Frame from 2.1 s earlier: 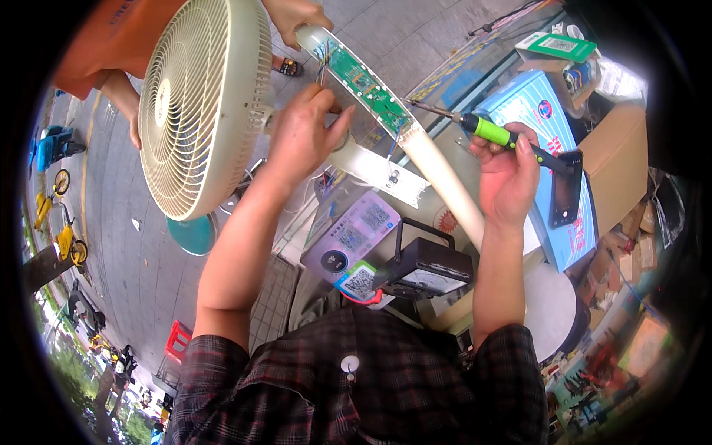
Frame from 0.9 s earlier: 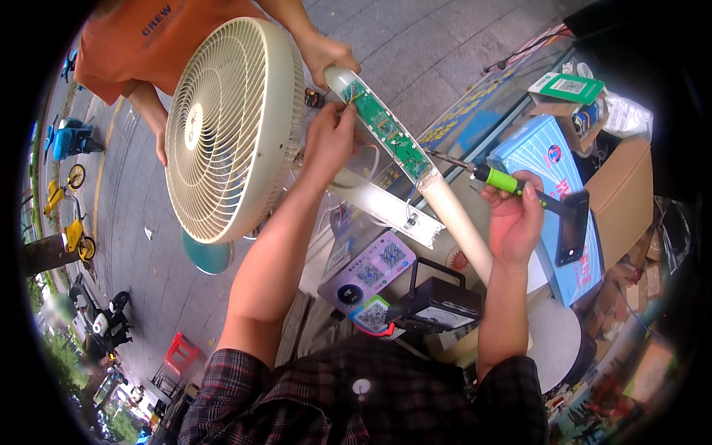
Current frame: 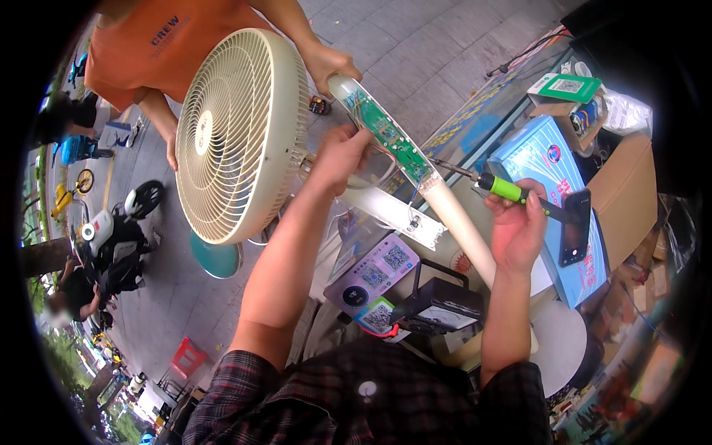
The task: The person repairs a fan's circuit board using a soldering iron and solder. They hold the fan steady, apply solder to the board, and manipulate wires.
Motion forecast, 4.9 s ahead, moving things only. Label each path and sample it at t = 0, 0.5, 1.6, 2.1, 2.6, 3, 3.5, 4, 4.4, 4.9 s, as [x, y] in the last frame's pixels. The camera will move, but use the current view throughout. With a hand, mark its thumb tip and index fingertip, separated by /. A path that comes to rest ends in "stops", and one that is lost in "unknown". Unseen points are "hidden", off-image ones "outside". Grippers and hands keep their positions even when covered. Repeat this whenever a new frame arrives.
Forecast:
green and black soldering iron: [506, 189] [500, 189] [505, 175] [550, 232] [518, 252] [511, 238] [504, 239] hidden hidden hidden
metal tweezers: hidden hidden hidden [498, 199] [498, 199] [498, 199] [498, 199] [497, 196] [502, 195] [438, 190]
gray cable with colored wires: [365, 129] [367, 132] [387, 145] [394, 158] [394, 158] [394, 158] [394, 158] [394, 158] [394, 158] [391, 151]
left hand: [373, 130]/[372, 141] [371, 129]/[372, 140] [369, 129]/[368, 131] [376, 248]/[373, 224] [381, 264]/[380, 248] [376, 270]/[376, 256] [370, 270]/[371, 257] [382, 188]/[392, 181] [390, 181]/[384, 169] [399, 167]/[368, 148]
right hand: [536, 195]/[521, 179] [530, 194]/[516, 180] [533, 188]/[515, 170] [583, 254]/[564, 233] [547, 274]/[532, 265] [539, 257]/[517, 253] [541, 276]/[518, 275] [507, 220]/[512, 217] [506, 215]/[513, 210] [460, 209]/[468, 202]

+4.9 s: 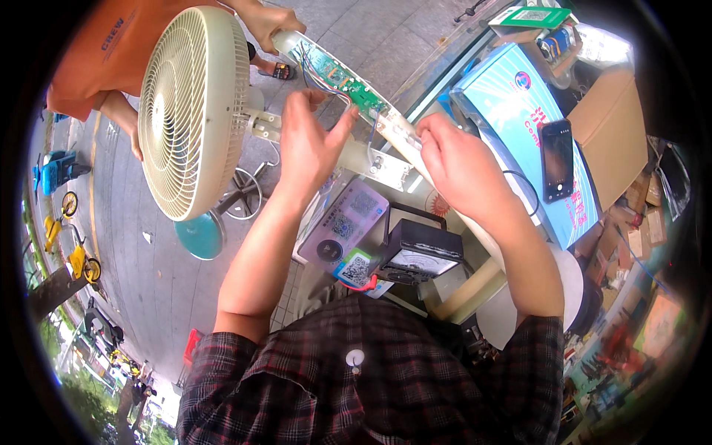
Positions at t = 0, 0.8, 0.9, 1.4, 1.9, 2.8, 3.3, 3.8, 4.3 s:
metal tweezers: [403, 131] [378, 75] [372, 76] [378, 75] [381, 73] [387, 74] [380, 56] [341, 36] [338, 39]
left hand: [352, 110]/[318, 95] [324, 62]/[332, 69] [323, 60]/[331, 67] [312, 56]/[328, 61] [324, 49]/[332, 56] [326, 56]/[328, 59] [294, 47]/[298, 45] [298, 45]/[306, 46] [296, 50]/[306, 43]
right hand: [420, 142]/[431, 136] [369, 85]/[380, 74] [365, 83]/[373, 76] [365, 85]/[373, 78] [368, 84]/[375, 82] [369, 82]/[376, 85] [355, 65]/[364, 62] [325, 47]/[333, 45] [323, 47]/[334, 46]

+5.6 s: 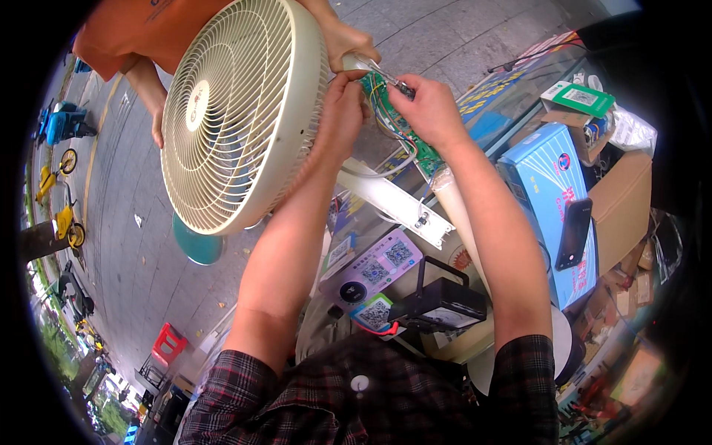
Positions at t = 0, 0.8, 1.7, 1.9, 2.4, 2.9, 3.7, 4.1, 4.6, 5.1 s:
metal tweezers: [393, 81] [404, 85] [460, 142] [472, 176] [441, 187] [452, 179] [454, 123] [461, 186] [454, 172] [454, 171]
gray cable with colored wires: [405, 138] [404, 139] [398, 140] [401, 141] [407, 142] [350, 122] [361, 127] [376, 134] [376, 127] [376, 127]
left hand: [360, 84]/[369, 74] [364, 72]/[364, 80] [362, 73]/[355, 76] [368, 99]/[348, 92] [403, 175]/[384, 157] [380, 150]/[380, 129] [400, 149]/[383, 127] [404, 167]/[389, 144] [408, 159]/[400, 148] [422, 174]/[409, 155]
right hand: [390, 90]/[395, 85] [392, 87]/[393, 93] [463, 151]/[460, 139] [480, 189]/[479, 173] [451, 202]/[456, 195] [464, 190]/[462, 178] [456, 136]/[465, 125] [470, 195]/[466, 178] [464, 181]/[461, 172] [460, 177]/[461, 171]

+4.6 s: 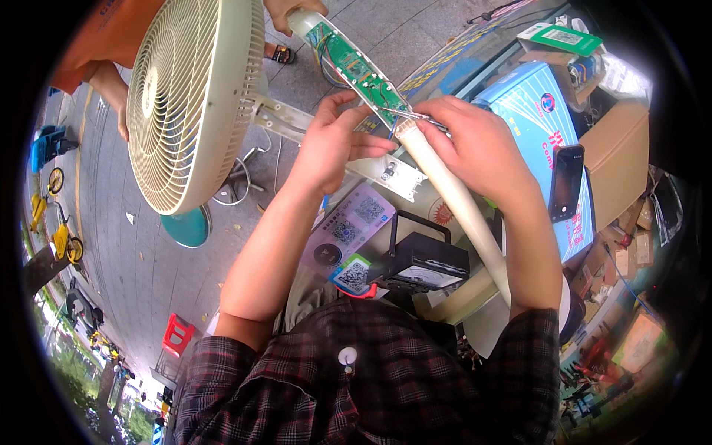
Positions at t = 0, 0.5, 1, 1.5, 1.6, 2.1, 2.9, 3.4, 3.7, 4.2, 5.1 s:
metal tweezers: [416, 116] [417, 115] [406, 109] [400, 107] [397, 108] [395, 107] [412, 106] [424, 112] [427, 119] [398, 128] hidden
left hand: [365, 107]/[360, 98] [383, 122]/[372, 105] [395, 118]/[395, 113] [395, 115]/[397, 117] [395, 115]/[398, 117] [386, 111]/[392, 114] [379, 107]/[387, 105] [383, 102]/[392, 102] [380, 103]/[389, 102] [377, 101]/[382, 105] [373, 101]/[378, 109]
right hand: [428, 124]/[426, 115] [423, 120]/[427, 115] [419, 115]/[422, 114] [420, 106]/[420, 110] [416, 107]/[421, 108] [413, 103]/[421, 108] [440, 110]/[440, 114] [450, 123]/[447, 115] [440, 127]/[437, 117] [412, 145]/[418, 139] [391, 170]/[393, 133]

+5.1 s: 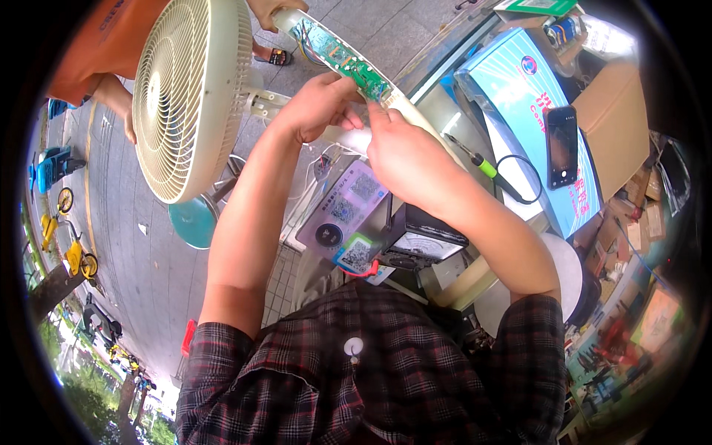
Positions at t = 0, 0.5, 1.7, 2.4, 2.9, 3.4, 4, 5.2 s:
metal tweezers: hidden hidden [374, 103] [406, 58] [397, 67] [421, 76] [418, 70] [382, 57]
left hand: [358, 83]/[365, 92] [357, 83]/[364, 92] [360, 83]/[367, 87] [363, 84]/[371, 86] [361, 83]/[370, 85] [347, 107]/[371, 100] [350, 86]/[387, 96] [346, 100]/[343, 87]
right hand: [380, 144]/[379, 110] [379, 150]/[378, 107] [398, 135]/[397, 111] [409, 72]/[412, 50] [401, 90]/[411, 71] [416, 88]/[421, 77] [422, 89]/[426, 75] [394, 51]/[401, 51]

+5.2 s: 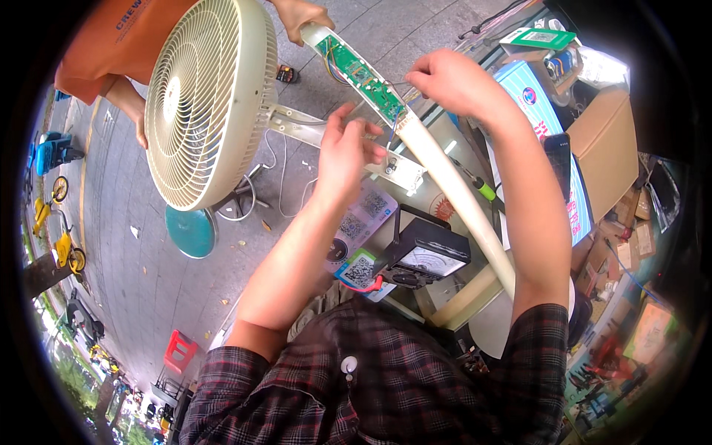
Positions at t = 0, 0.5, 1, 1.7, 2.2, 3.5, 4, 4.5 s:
metal tweezers: [398, 82] [404, 82] [418, 78] [369, 58] [382, 53] hidden hidden hidden
left hand: [362, 120]/[358, 108] [371, 100]/[377, 100] [367, 99]/[373, 99] [366, 98]/[371, 91] [366, 98]/[373, 92] [372, 101]/[378, 96] [377, 124]/[370, 107] [375, 122]/[369, 109]
right hand: [410, 77]/[415, 78] [414, 78]/[424, 87] [423, 68]/[434, 83] [380, 49]/[388, 50] [390, 46]/[404, 59] [345, 87]/[352, 80] [347, 123]/[343, 104] [354, 119]/[350, 105]

